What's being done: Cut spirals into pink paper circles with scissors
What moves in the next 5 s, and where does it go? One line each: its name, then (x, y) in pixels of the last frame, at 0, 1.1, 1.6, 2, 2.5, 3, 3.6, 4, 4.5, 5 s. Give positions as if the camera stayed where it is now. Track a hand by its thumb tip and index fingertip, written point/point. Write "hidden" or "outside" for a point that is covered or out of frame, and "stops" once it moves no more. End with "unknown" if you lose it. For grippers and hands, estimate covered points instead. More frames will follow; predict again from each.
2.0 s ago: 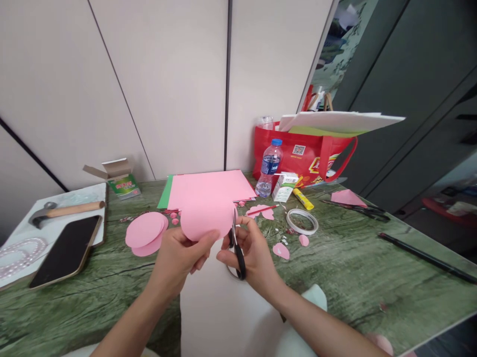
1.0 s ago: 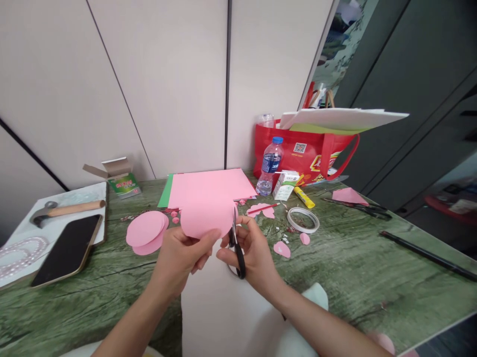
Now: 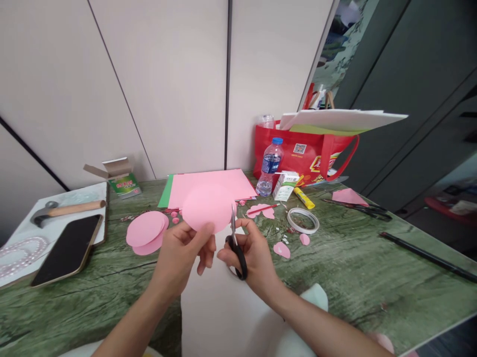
left hand: (216, 225)/(213, 246) (216, 231)/(204, 250) (216, 227)/(210, 251) (220, 234)/(208, 255) (218, 232)/(207, 253) (215, 228)/(209, 244) (219, 234)/(210, 252) (219, 232)/(211, 251) (217, 232)/(211, 247) (214, 228)/(210, 244)

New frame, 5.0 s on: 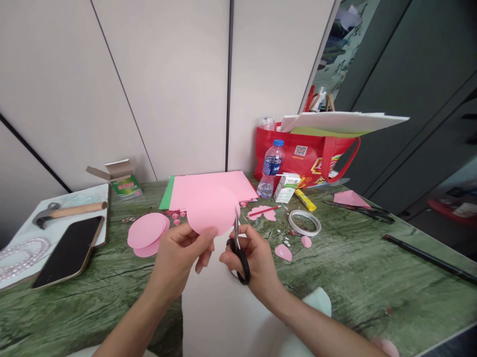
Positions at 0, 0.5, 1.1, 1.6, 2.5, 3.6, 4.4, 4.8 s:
pink paper circle: (212, 211) (207, 216) (213, 218) (212, 216) (206, 215) (212, 216) (208, 218) (211, 221)
left hand: (216, 230)/(212, 246) (218, 231)/(210, 253) (222, 236)/(215, 253) (220, 235)/(211, 254) (217, 230)/(211, 250) (219, 235)/(212, 251) (220, 234)/(210, 258) (221, 237)/(214, 254)
right hand: (218, 258)/(233, 241) (212, 267)/(229, 244) (216, 262)/(233, 236) (217, 261)/(232, 236) (214, 262)/(230, 240) (216, 260)/(232, 234) (213, 263)/(229, 234) (215, 263)/(230, 230)

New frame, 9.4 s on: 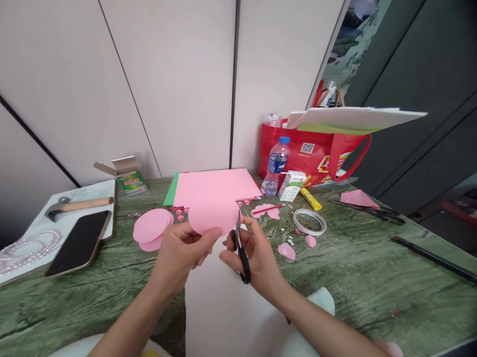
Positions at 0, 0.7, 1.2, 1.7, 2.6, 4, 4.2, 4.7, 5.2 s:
left hand: (220, 231)/(211, 247) (217, 228)/(210, 243) (219, 227)/(212, 247) (222, 231)/(213, 248) (219, 230)/(211, 245) (223, 230)/(218, 244) (221, 229)/(215, 244) (218, 227)/(210, 243) (221, 227)/(219, 239)
right hand: (218, 257)/(234, 225) (220, 256)/(234, 228) (216, 260)/(231, 234) (219, 259)/(233, 229) (220, 257)/(234, 231) (219, 257)/(234, 229) (220, 257)/(235, 230) (221, 256)/(236, 232) (216, 260)/(234, 235)

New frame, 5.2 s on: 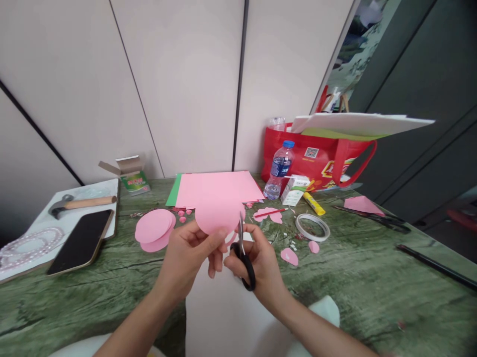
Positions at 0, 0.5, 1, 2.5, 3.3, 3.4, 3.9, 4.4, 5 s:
left hand: (225, 230)/(223, 242) (229, 237)/(223, 253) (229, 235)/(224, 251) (229, 237)/(225, 253) (225, 231)/(218, 250) (225, 231)/(218, 248) (221, 228)/(217, 245) (225, 232)/(218, 251) (226, 234)/(219, 251)

